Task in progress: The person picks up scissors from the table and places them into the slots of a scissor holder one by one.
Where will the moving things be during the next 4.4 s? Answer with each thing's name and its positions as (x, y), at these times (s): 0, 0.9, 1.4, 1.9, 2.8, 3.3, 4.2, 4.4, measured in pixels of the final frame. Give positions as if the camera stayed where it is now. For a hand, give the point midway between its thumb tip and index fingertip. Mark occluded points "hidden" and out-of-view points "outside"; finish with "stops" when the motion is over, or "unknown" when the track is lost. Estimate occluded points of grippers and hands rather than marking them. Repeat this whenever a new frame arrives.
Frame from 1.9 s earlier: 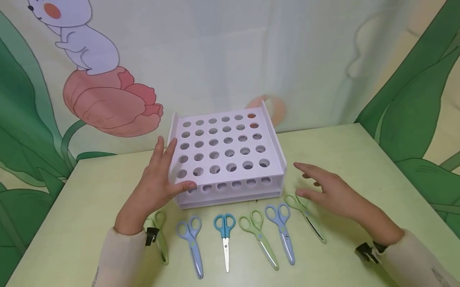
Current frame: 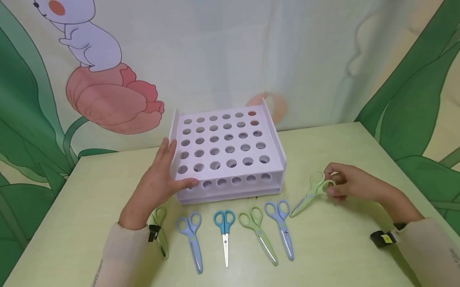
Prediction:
light green scissors: (312, 194) (316, 180) (315, 179) (315, 182) (306, 153) (315, 141) (301, 152) (303, 148)
right hand: (318, 183) (320, 156) (324, 152) (325, 148) (315, 118) (314, 115) (308, 121) (308, 120)

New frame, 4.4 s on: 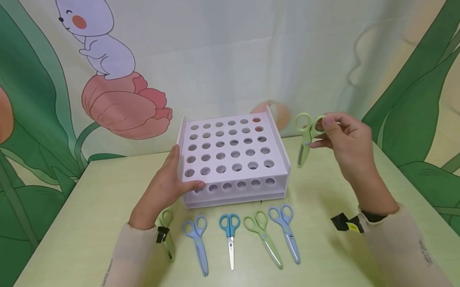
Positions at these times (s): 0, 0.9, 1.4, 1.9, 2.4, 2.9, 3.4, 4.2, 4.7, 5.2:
light green scissors: (307, 139) (300, 134) (289, 140) (288, 140) (278, 147) (274, 153) (271, 158) (269, 161) stops
right hand: (311, 124) (310, 123) (297, 128) (298, 128) (286, 137) (278, 141) (274, 146) (274, 149) (285, 145) (288, 166)

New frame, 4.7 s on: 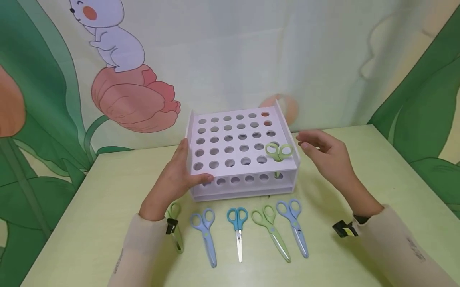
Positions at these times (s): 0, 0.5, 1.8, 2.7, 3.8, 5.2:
light blue scissors: (295, 223) (295, 223) (295, 223) (295, 228) (300, 207) (299, 126)
right hand: (295, 139) (296, 162) (291, 200) (297, 213) (300, 183) (311, 109)

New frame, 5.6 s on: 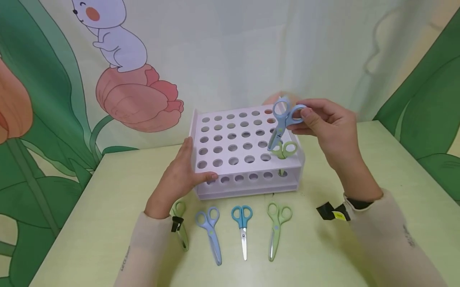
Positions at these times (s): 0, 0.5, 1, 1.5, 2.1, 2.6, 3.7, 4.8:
light blue scissors: (281, 125) (272, 132) (269, 138) (268, 139) (268, 142) (267, 140) (254, 146) (249, 156)
right hand: (293, 112) (280, 120) (276, 124) (274, 127) (274, 130) (275, 126) (263, 136) (251, 148)

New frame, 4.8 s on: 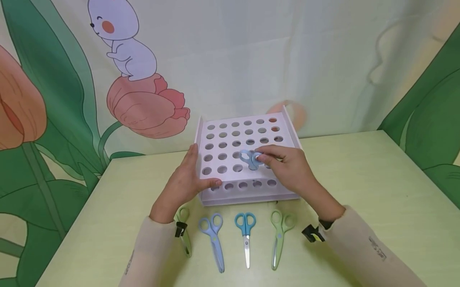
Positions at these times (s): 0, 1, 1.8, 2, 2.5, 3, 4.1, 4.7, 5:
light green scissors: (280, 235) (280, 235) (280, 235) (280, 235) (280, 235) (280, 235) (278, 236) (285, 229) (285, 225)
right hand: (255, 154) (256, 155) (270, 163) (278, 175) (283, 197) (284, 211) (285, 221) (288, 211) (288, 201)

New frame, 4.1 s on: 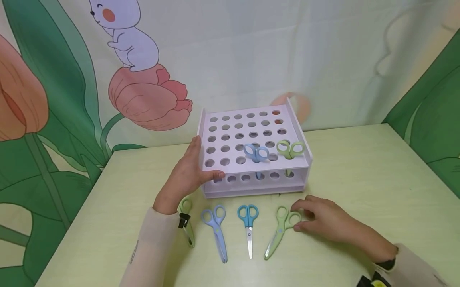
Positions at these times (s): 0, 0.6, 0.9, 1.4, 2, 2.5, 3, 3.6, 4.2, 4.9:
light green scissors: (281, 229) (288, 222) (288, 217) (290, 208) (289, 188) (279, 177) (267, 170) (256, 156) (232, 144) (225, 152)
right hand: (287, 214) (291, 205) (291, 195) (292, 185) (293, 167) (285, 158) (275, 152) (267, 138) (244, 131) (234, 143)

